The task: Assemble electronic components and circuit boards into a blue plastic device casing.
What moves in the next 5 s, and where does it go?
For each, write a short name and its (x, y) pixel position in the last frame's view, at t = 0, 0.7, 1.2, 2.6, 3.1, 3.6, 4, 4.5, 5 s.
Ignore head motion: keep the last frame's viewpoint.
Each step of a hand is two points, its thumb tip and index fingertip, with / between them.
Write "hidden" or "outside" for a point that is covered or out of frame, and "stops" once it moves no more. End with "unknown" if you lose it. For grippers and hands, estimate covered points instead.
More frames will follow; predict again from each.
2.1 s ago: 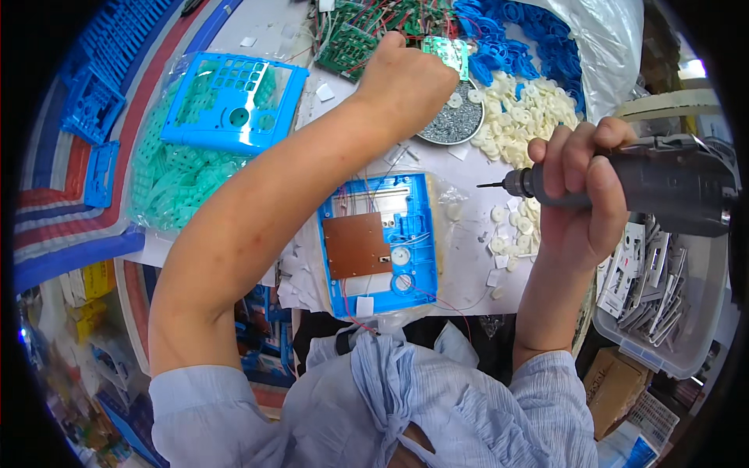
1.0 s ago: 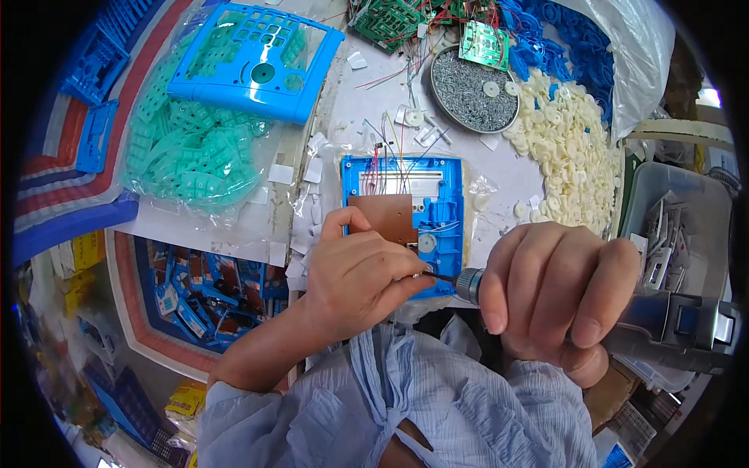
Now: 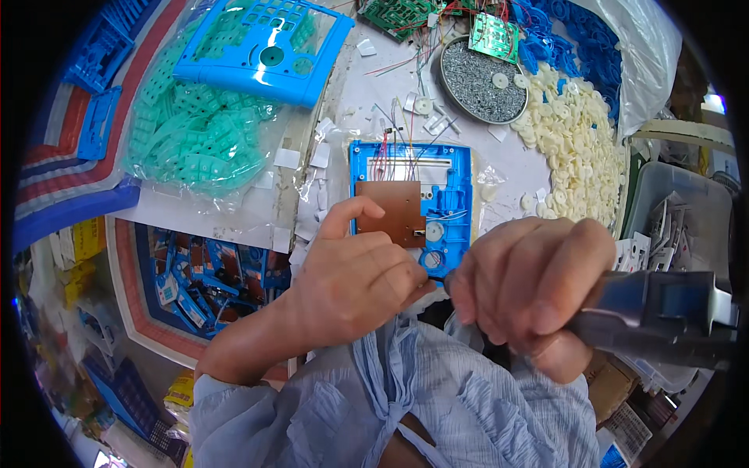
gray electric screwdriver: (609, 310) (593, 323) (531, 335) (563, 258) (567, 276) (512, 225) (512, 256) (655, 150) (655, 150)
left hand: (416, 283)/(405, 281) (378, 269)/(377, 262) (372, 256)/(369, 250) (387, 244)/(383, 239) (389, 249)/(392, 232) (379, 261)/(369, 240) (376, 256)/(371, 236) (382, 296)/(374, 275) (402, 286)/(408, 266)
right hand: (530, 371)/(556, 310) (527, 388)/(547, 312) (392, 321)/(416, 294) (434, 261)/(462, 221) (538, 389)/(525, 298) (403, 281)/(418, 198) (345, 263)/(380, 218) (672, 197)/(704, 165) (418, 274)/(412, 243)

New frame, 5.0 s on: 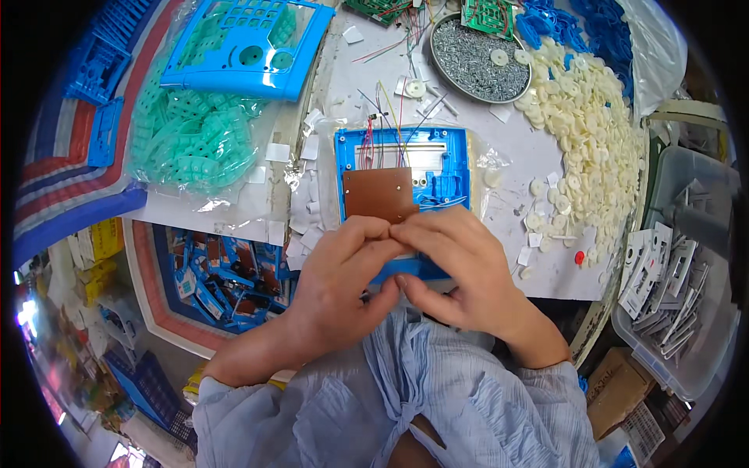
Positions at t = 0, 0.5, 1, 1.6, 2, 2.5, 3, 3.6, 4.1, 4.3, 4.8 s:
short orange wires: hidden (412, 228) (401, 232) (400, 233) (401, 231) (399, 231) (398, 230) (398, 230) (401, 230) (400, 229) (392, 225)
left hand: (397, 276)/(400, 256) (378, 238)/(382, 228) (385, 248)/(383, 236) (382, 245)/(382, 241) (375, 244)/(378, 242) (370, 250)/(378, 240) (370, 249)/(374, 239) (369, 248)/(372, 242) (370, 248)/(378, 244) stops
right hand: (411, 264)/(401, 232) (423, 234)/(410, 198) (415, 234)/(404, 206) (409, 234)/(408, 211) (412, 232)/(411, 209) (409, 232)/(408, 211) (409, 231)/(409, 210) (409, 230)/(408, 209) (408, 232)/(409, 210) (408, 237)/(408, 211) (411, 231)/(405, 211)

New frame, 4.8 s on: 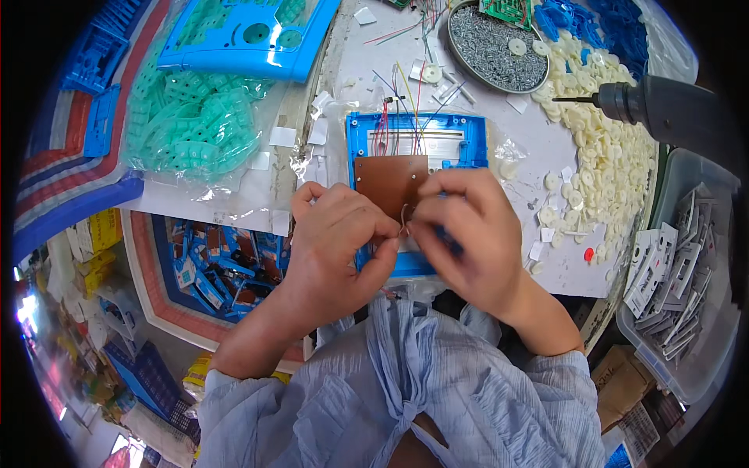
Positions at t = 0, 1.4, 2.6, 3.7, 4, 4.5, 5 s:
short orange wires: (405, 216) hidden (391, 240) stops
long red wire pair: hidden hidden hidden hidden hidden (454, 245) (426, 263)
left hand: (381, 242)/(387, 240) (381, 245)/(384, 232) (304, 254)/(300, 244) (347, 229)/(367, 243) (381, 245)/(380, 232) (427, 261)/(440, 254) (351, 253)/(379, 238)
right hand: (424, 223)/(420, 203) (423, 262)/(411, 247) (433, 282)/(408, 240) (427, 289)/(402, 244) (418, 283)/(403, 243) (469, 251)/(456, 225) (469, 280)/(473, 274)

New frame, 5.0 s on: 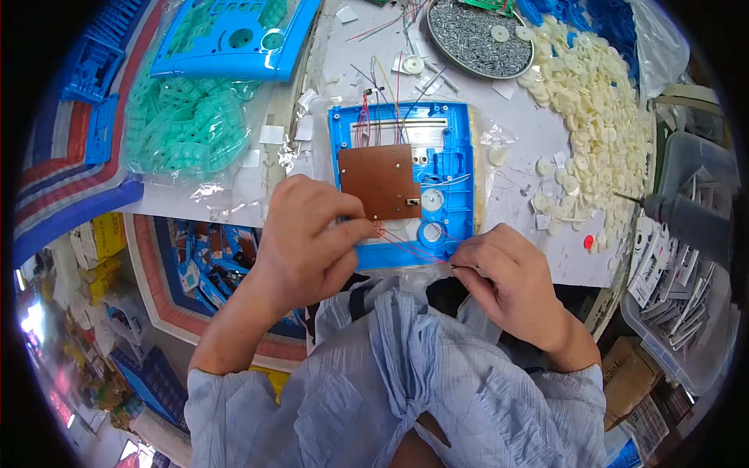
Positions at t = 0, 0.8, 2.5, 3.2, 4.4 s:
long red wire pair: (415, 252) (419, 247) (457, 252) (425, 252) (425, 252)
bundle of multicolored wires: (397, 117) (397, 117) (397, 117) (397, 117) (402, 163)
left hand: (340, 245)/(366, 228) (343, 245)/(371, 228) (427, 277)/(449, 261) (217, 109)/(215, 58) (368, 211)/(392, 171)
right hand: (461, 268)/(464, 262) (462, 266)/(470, 257) (477, 255)/(478, 248) (492, 147)/(492, 126) (410, 222)/(401, 198)

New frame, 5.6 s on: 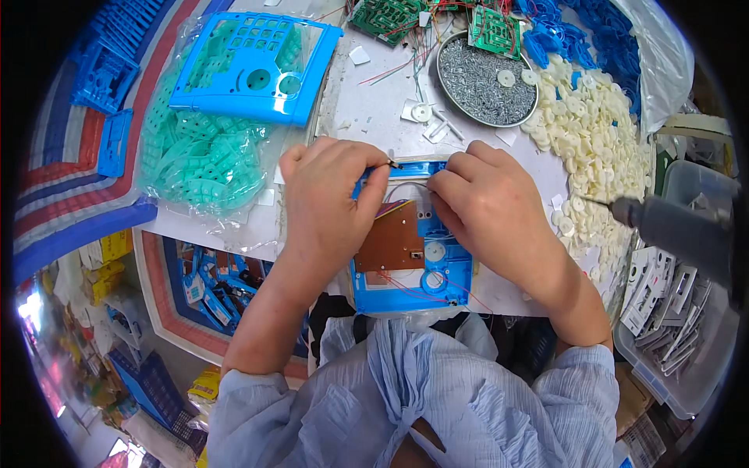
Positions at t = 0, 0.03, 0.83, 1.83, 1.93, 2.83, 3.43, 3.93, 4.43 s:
bundle of multicolored wires: (400, 199) (401, 199) (420, 195) hidden hidden (419, 209) hidden hidden hidden
left hand: (380, 176)/(379, 166) (376, 175)/(375, 165) (406, 189)/(404, 183) (423, 239)/(423, 232) (419, 242)/(422, 236) (402, 199)/(402, 193) (417, 246)/(423, 230) (421, 230)/(425, 218) (421, 197)/(419, 183)
right hand: (445, 202)/(449, 196) (445, 202)/(449, 196) (445, 215)/(446, 208) (454, 253)/(450, 241) (452, 252)/(451, 241) (447, 246)/(453, 237) (445, 253)/(452, 245) (444, 249)/(448, 238) (438, 221)/(439, 210)

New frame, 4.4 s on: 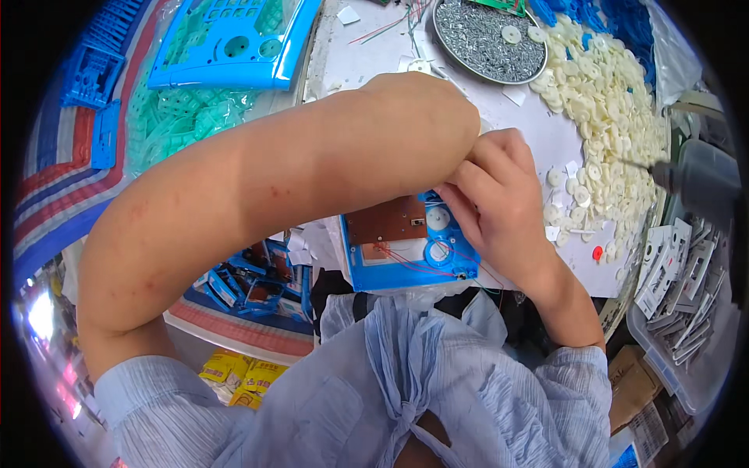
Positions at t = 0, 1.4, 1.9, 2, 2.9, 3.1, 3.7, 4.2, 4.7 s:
bundle of multicolored wires: hidden hidden (399, 208) (398, 207) (389, 193) (378, 188) hidden hidden hidden
red wire with small black component: (378, 109) (378, 109) (378, 109) (378, 109) (378, 109) (375, 112) (399, 152) (394, 156) hidden
left hand: (421, 159)/(419, 144) (402, 169)/(408, 160) (397, 171)/(402, 160) (402, 170)/(405, 157) (369, 244)/(376, 224) (353, 141)/(347, 125) (387, 167)/(383, 157) (388, 177)/(384, 166) (378, 179)/(376, 170)
right hand: (442, 186)/(441, 172) (455, 216)/(438, 188) (450, 215)/(436, 187) (447, 213)/(434, 186) (420, 132)/(406, 101) (400, 118)/(389, 104) (435, 179)/(414, 137) (434, 193)/(408, 141) (600, 74)/(618, 31)

